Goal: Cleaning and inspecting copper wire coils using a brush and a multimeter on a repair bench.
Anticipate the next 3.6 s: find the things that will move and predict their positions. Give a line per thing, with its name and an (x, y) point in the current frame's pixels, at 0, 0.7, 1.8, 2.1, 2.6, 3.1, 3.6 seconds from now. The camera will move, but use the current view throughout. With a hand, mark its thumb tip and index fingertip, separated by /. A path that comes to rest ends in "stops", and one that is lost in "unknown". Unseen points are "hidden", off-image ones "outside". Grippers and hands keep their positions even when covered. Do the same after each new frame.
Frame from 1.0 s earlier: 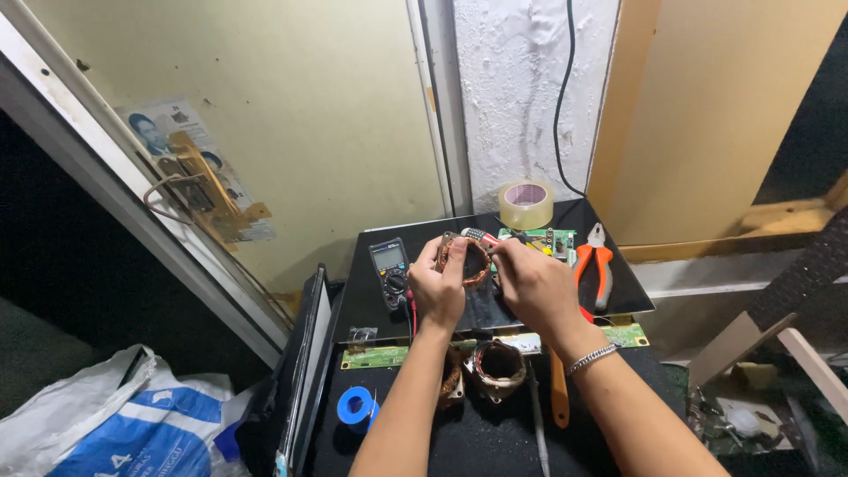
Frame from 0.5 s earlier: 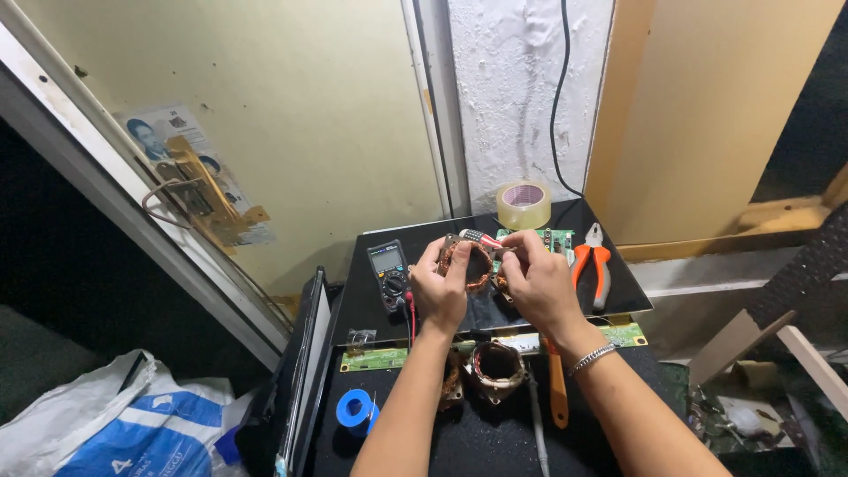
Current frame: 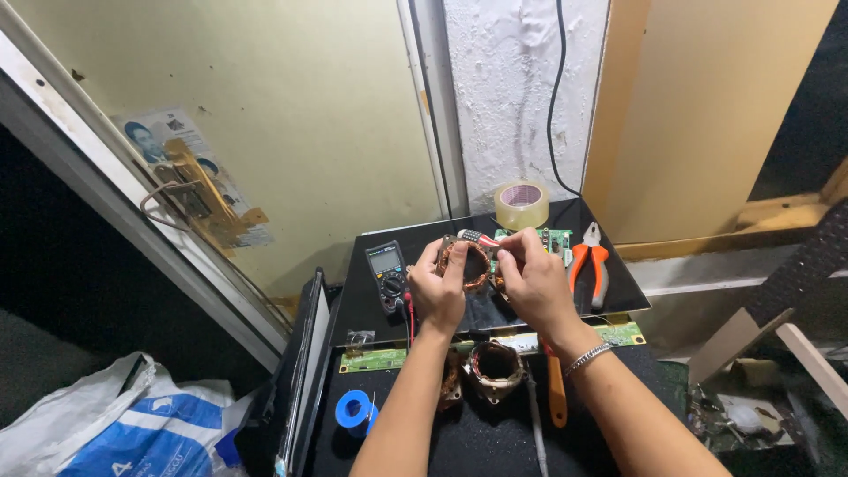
copper wire coil stator: (462, 264) (461, 262) (462, 265) (466, 266) (468, 264) (467, 264) (470, 286)
left hand: (464, 242)/(463, 241) (456, 241)/(460, 241) (461, 244)/(461, 243) (464, 244)/(463, 244) (464, 243)/(463, 244) (463, 241)/(463, 243) (462, 264)/(446, 278)
right hand: (502, 255)/(501, 248) (495, 260)/(495, 252) (498, 256)/(499, 247) (500, 256)/(500, 247) (501, 254)/(500, 245) (497, 254)/(496, 247) (556, 251)/(559, 249)

